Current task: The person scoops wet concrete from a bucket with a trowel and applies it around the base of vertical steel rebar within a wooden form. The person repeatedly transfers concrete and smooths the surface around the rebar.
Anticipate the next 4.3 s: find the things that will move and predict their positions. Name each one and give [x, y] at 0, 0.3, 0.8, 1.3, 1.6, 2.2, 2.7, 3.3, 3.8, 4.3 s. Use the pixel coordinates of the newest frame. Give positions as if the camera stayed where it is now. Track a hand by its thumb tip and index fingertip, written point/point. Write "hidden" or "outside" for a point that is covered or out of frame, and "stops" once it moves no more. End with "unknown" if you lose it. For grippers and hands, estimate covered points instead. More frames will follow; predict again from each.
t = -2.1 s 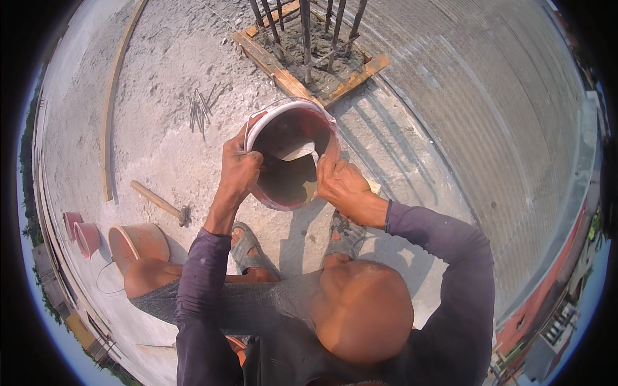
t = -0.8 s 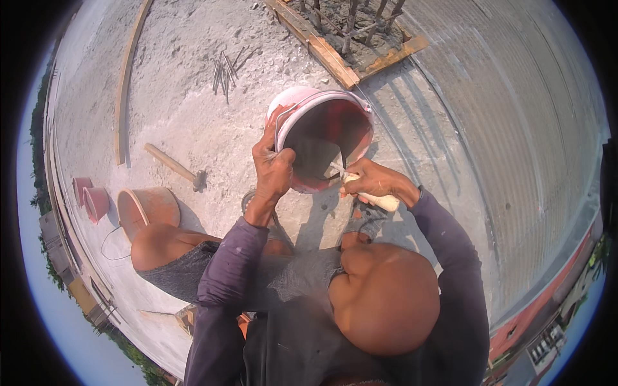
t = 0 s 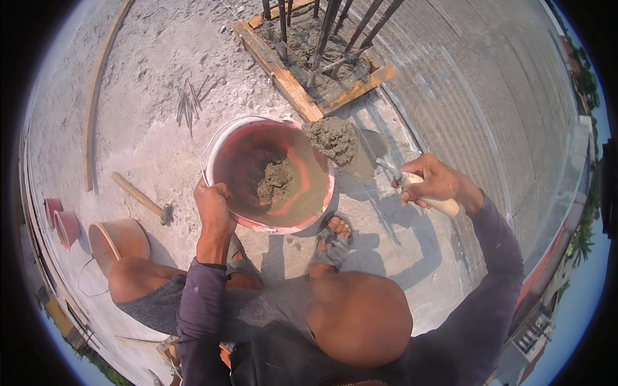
red plastic bucket with whitish rim: [269, 175] [269, 174] [268, 177] [267, 177] [268, 177] [268, 178] [268, 179] [213, 159] [214, 157] [212, 148]
steel trowel with pale wooden handle: [379, 164] [388, 90] [362, 134] [379, 118] [373, 122] [377, 117] [363, 137] [326, 108] [324, 98] [337, 112]
left hand: [226, 192]/[224, 176] [224, 192]/[223, 174] [220, 193]/[217, 183] [224, 194]/[217, 185] [224, 197]/[221, 183] [225, 192]/[226, 172] [230, 196]/[229, 171] [189, 185]/[179, 156] [189, 178]/[178, 148] [182, 177]/[175, 144]
right hand: [406, 199]/[404, 196] [406, 118]/[411, 107] [374, 132]/[368, 152] [384, 122]/[385, 145] [379, 136]/[394, 146] [380, 143]/[389, 145] [361, 164]/[379, 174] [319, 130]/[321, 134] [321, 121]/[325, 122] [332, 155]/[353, 152]

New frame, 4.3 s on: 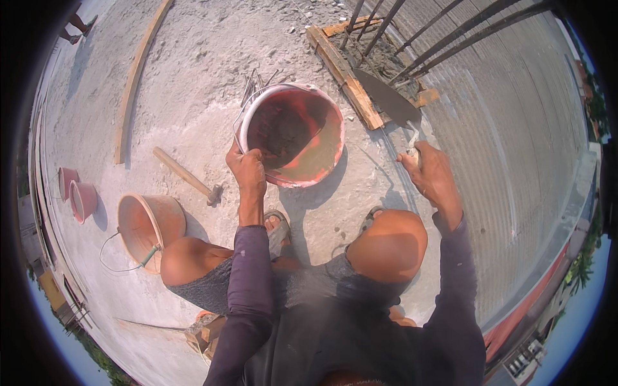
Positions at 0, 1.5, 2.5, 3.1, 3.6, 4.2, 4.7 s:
red plastic bucket with whitish rim: [292, 135] [354, 155] [316, 143] [316, 145] [315, 145] [321, 148] [312, 148]
steel trowel with pale wooden handle: [408, 123] [372, 192] [415, 125] [414, 119] [408, 120] [404, 134] [409, 114]
left hand: [259, 157]/[252, 125] [315, 165]/[316, 139] [275, 156]/[274, 146] [276, 160]/[276, 149] [276, 161]/[274, 150] [279, 163]/[279, 152] [272, 168]/[270, 162]
right hand: [403, 154]/[414, 155] [379, 198]/[370, 212] [415, 129]/[410, 144] [408, 125]/[400, 136] [408, 120]/[399, 130] [397, 126]/[391, 134] [392, 124]/[394, 122]

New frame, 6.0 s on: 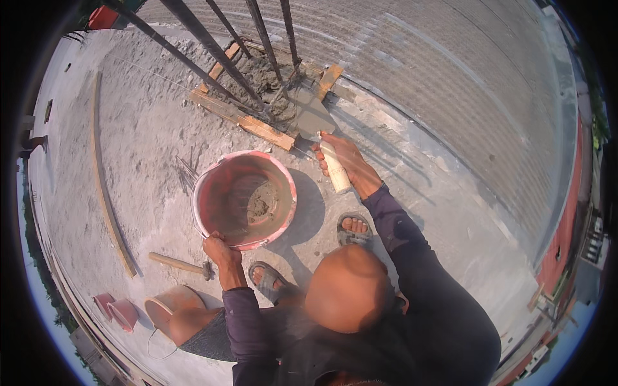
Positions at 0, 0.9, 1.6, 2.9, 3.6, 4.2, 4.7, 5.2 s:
red plastic bucket with whitish rim: [245, 200] [238, 199] [246, 197] [246, 188] [225, 199] [224, 191] [224, 188] [229, 188]
steel trowel with pale wooden handle: [321, 131] [313, 100] [312, 125] [319, 111] [342, 98] [304, 91] [307, 86] [319, 78]
left hand: [219, 235]/[217, 239] [196, 215]/[201, 212] [204, 215]/[208, 204] [204, 200]/[210, 190] [188, 223]/[188, 209] [181, 202]/[184, 190] [180, 196]/[187, 188] [190, 193]/[194, 182]
right hand: [325, 133]/[318, 149] [308, 117]/[324, 123] [308, 147]/[323, 150] [314, 128]/[340, 126] [365, 121]/[374, 110] [329, 90]/[330, 83] [332, 87]/[336, 85] [347, 80]/[348, 80]

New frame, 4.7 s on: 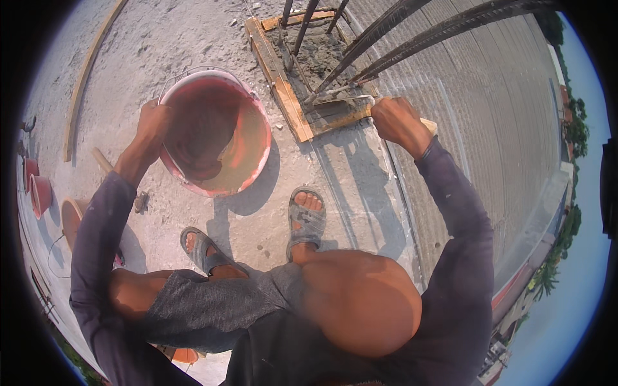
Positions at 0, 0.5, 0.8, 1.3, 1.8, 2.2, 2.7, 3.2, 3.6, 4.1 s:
red plastic bucket with whitish rim: [214, 133] [220, 137] [214, 131] [203, 124] [210, 121] [157, 101] [97, 107] [104, 123] stops
steel trowel with pale wooden handle: [363, 100] [376, 102] [345, 146] [240, 102] [234, 165] [377, 170] [395, 76] [402, 52] [381, 42] [406, 105]
left hand: [169, 113]/[180, 108] [181, 116]/[192, 108] [170, 126]/[183, 108] [164, 132]/[182, 88] [165, 119]/[180, 90] [112, 102]/[116, 102] [79, 116]/[70, 116] [208, 94]/[201, 87] [195, 118]/[194, 108] [214, 128]/[216, 118]
right hand: [383, 119]/[387, 120] [397, 122]/[398, 122] [357, 187]/[372, 179] [251, 141]/[260, 131] [229, 171]/[233, 188] [382, 185]/[369, 201] [378, 88]/[383, 104] [404, 67]/[409, 74] [383, 46]/[394, 50] [415, 104]/[420, 115]

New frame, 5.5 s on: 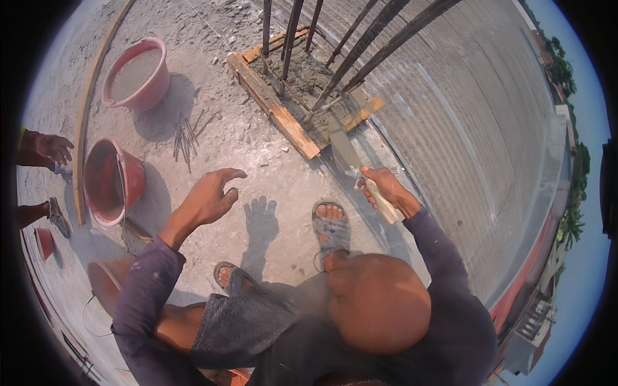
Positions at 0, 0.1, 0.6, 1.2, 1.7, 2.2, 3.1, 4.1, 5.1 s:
steel trowel with pale wooden handle: [353, 169] [353, 165] [362, 166] [345, 155] [140, 68] [156, 83] [363, 144] [344, 142] [335, 121]
left hand: [232, 194]/[239, 176] [239, 191]/[247, 175] [235, 192]/[242, 177] [141, 110]/[132, 111] [124, 97]/[121, 102] [123, 100]/[118, 106] [127, 104]/[121, 109] [166, 147]/[165, 141] [154, 179]/[153, 174]
right hand: [365, 164]/[364, 181] [360, 166]/[365, 183] [374, 162]/[385, 180] [359, 175]/[374, 173] [136, 67]/[150, 60] [154, 92]/[169, 91] [358, 158]/[370, 168] [337, 170]/[343, 169] [340, 145]/[339, 147]

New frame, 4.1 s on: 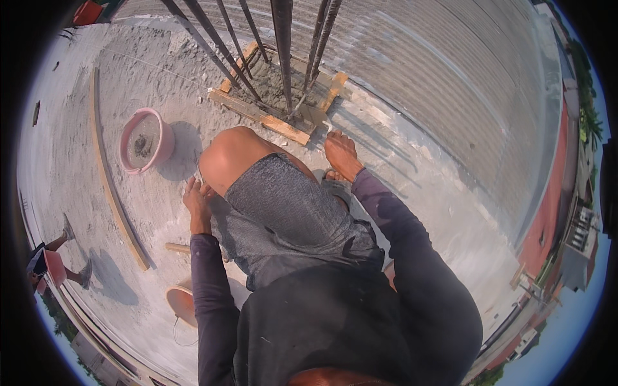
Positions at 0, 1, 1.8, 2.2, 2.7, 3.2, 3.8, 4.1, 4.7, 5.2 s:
steel trowel with pale wooden handle: [325, 124] [311, 113] [358, 126] [333, 147] [335, 149] [321, 139] [305, 131] [300, 130] [288, 123] [277, 118]
left hand: [196, 183]/[193, 178] [197, 209]/[194, 205] [200, 211]/[197, 208] [200, 211]/[197, 208] [200, 210]/[197, 207] [200, 210]/[198, 207] [201, 209]/[199, 206] [204, 203]/[200, 200] [206, 193]/[203, 194] [206, 192]/[204, 192]
right hand: [328, 148]/[333, 144] [321, 130]/[322, 131] [359, 143]/[360, 137] [334, 165]/[340, 156] [332, 172]/[340, 158] [315, 158]/[325, 154] [309, 151]/[311, 151] [304, 149]/[306, 148] [293, 144]/[297, 143] [279, 136]/[287, 136]

